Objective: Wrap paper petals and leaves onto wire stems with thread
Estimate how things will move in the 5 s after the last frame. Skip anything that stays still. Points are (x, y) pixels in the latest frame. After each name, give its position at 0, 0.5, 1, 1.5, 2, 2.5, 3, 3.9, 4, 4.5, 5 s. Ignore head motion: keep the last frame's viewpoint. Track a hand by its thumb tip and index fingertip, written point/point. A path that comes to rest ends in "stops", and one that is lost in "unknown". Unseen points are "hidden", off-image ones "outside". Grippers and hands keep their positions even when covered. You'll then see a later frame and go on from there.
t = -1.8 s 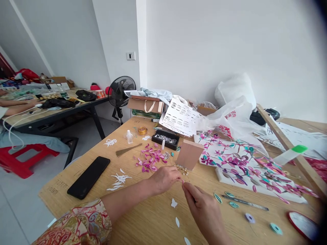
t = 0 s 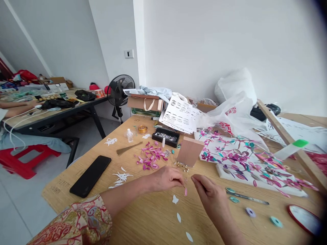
pink paper petal on wire stem: (185, 191) (183, 173) (190, 186) (183, 179) (188, 177) (186, 193) (184, 174) (183, 177) (183, 182) (187, 174) (191, 195)
pale pink thread: (189, 179) (180, 177) (199, 193) (227, 215) (226, 215) (235, 218) (227, 215) (228, 215) (231, 217) (228, 216) (235, 218)
left hand: (184, 185)/(185, 188) (179, 169)/(181, 172) (186, 181)/(186, 182) (182, 177)/(183, 180) (183, 172)/(184, 174) (184, 185)/(186, 188) (180, 170)/(182, 172) (180, 174)/(182, 176) (181, 181)/(183, 184) (183, 170)/(183, 171) (186, 187)/(188, 190)
right hand: (193, 180)/(191, 182) (182, 185)/(179, 191) (189, 179)/(188, 184) (185, 185)/(182, 190) (183, 182)/(183, 189) (192, 181)/(190, 184) (182, 185)/(180, 191) (184, 185)/(182, 189) (188, 183)/(185, 187) (184, 183)/(183, 190) (192, 180)/(190, 185)

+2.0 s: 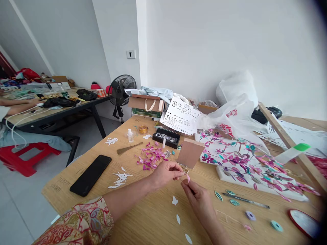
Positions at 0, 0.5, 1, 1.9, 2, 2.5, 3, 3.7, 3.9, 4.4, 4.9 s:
pink paper petal on wire stem: (188, 178) (186, 194) (184, 175) (183, 178) (183, 184) (187, 175) (191, 196) (183, 188) (191, 191) (184, 179) (190, 178)
pale pink thread: (226, 217) (235, 221) (227, 217) (228, 218) (231, 220) (228, 218) (235, 221) (233, 221) (233, 220) (228, 219) (229, 219)
left hand: (184, 174)/(184, 175) (184, 187)/(186, 190) (180, 172)/(182, 174) (180, 175)/(182, 178) (181, 182)/(183, 185) (184, 172)/(183, 173) (186, 188)/(188, 191) (182, 185)/(184, 189) (187, 185)/(187, 186) (182, 176)/(183, 179) (186, 174)/(186, 175)
right hand: (183, 183)/(183, 191) (192, 182)/(190, 186) (182, 187)/(180, 193) (184, 186)/(182, 191) (188, 185)/(185, 188) (184, 185)/(183, 191) (192, 181)/(190, 186) (190, 184)/(187, 187) (190, 181)/(189, 187) (184, 188)/(182, 192) (186, 182)/(185, 189)

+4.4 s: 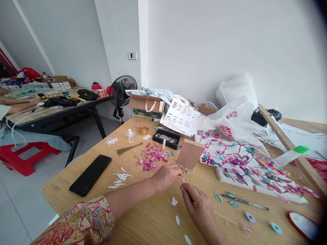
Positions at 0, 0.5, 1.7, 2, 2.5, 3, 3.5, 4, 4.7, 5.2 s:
pink paper petal on wire stem: (184, 180) (190, 179) (183, 181) (189, 188) (183, 178) (189, 178) (185, 186) (187, 178) (184, 171) (188, 175)
pale pink thread: (228, 220) (228, 220) (229, 221) (231, 220) (227, 218) (227, 221) (231, 222) (226, 218) (225, 215) (225, 214)
left hand: (182, 176)/(183, 180) (186, 175)/(186, 176) (181, 178)/(183, 182) (186, 183)/(185, 184) (180, 174)/(182, 178) (187, 174)/(185, 175) (184, 183)/(186, 186) (185, 174)/(183, 176) (180, 168)/(179, 169) (182, 171)/(183, 173)
right hand: (184, 189)/(182, 193) (186, 183)/(185, 189) (185, 186)/(184, 190) (190, 181)/(189, 188) (183, 187)/(180, 192) (186, 182)/(186, 189) (188, 182)/(186, 188) (183, 181)/(181, 187) (178, 174)/(178, 171) (184, 173)/(182, 175)

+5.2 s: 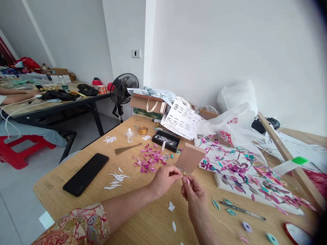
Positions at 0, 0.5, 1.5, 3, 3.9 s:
pink paper petal on wire stem: (188, 181) (190, 180) (189, 181) (181, 173) (182, 177)
pale pink thread: (225, 225) (226, 225) (225, 225) (183, 184) (184, 187)
left hand: (182, 176)/(182, 178) (176, 179)/(181, 180) (184, 179)/(184, 180) (177, 170)/(178, 173) (181, 176)/(179, 178)
right hand: (184, 178)/(181, 180) (187, 179)/(185, 181) (186, 180)/(183, 183) (184, 180)/(184, 179) (191, 180)/(184, 182)

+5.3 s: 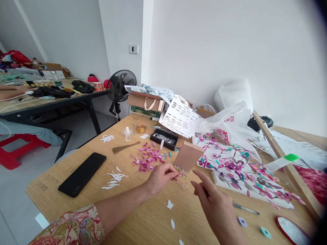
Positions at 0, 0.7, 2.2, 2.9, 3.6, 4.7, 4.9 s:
pink paper petal on wire stem: (178, 178) (181, 175) (186, 177) (188, 179) (187, 180) (192, 199) (191, 182)
pale pink thread: (183, 185) (177, 180) (179, 184) (179, 184) (179, 182) (188, 185) (182, 182)
left hand: (179, 173)/(178, 175) (177, 174)/(179, 178) (180, 176)/(179, 178) (181, 177)/(181, 179) (179, 176)/(181, 178) (186, 190)/(186, 194) (184, 178)/(182, 180)
right hand: (192, 183)/(188, 177) (179, 185)/(175, 190) (180, 193)/(177, 199) (180, 191)/(178, 198) (180, 192)/(176, 198) (193, 182)/(190, 187) (183, 184)/(181, 192)

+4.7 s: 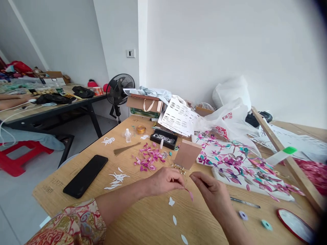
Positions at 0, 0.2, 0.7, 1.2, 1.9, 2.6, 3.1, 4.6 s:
pink paper petal on wire stem: (191, 195) (189, 178) (191, 190) (182, 169) (176, 161) (168, 150) (138, 126) (105, 111)
pale pink thread: (187, 181) (181, 179) (187, 179) (180, 182) (179, 172) (188, 182) (176, 169) (179, 169)
left hand: (185, 186)/(185, 189) (182, 175)/(181, 176) (185, 184)/(185, 186) (179, 167)/(177, 169) (174, 161)/(173, 163) (165, 151)/(164, 152) (134, 134)/(137, 129) (106, 116)/(105, 114)
right hand: (191, 178)/(189, 184) (183, 181)/(182, 189) (191, 176)/(190, 184) (187, 185)/(187, 192) (184, 179)/(183, 173) (208, 210)/(208, 218) (216, 210)/(213, 219) (277, 240)/outside

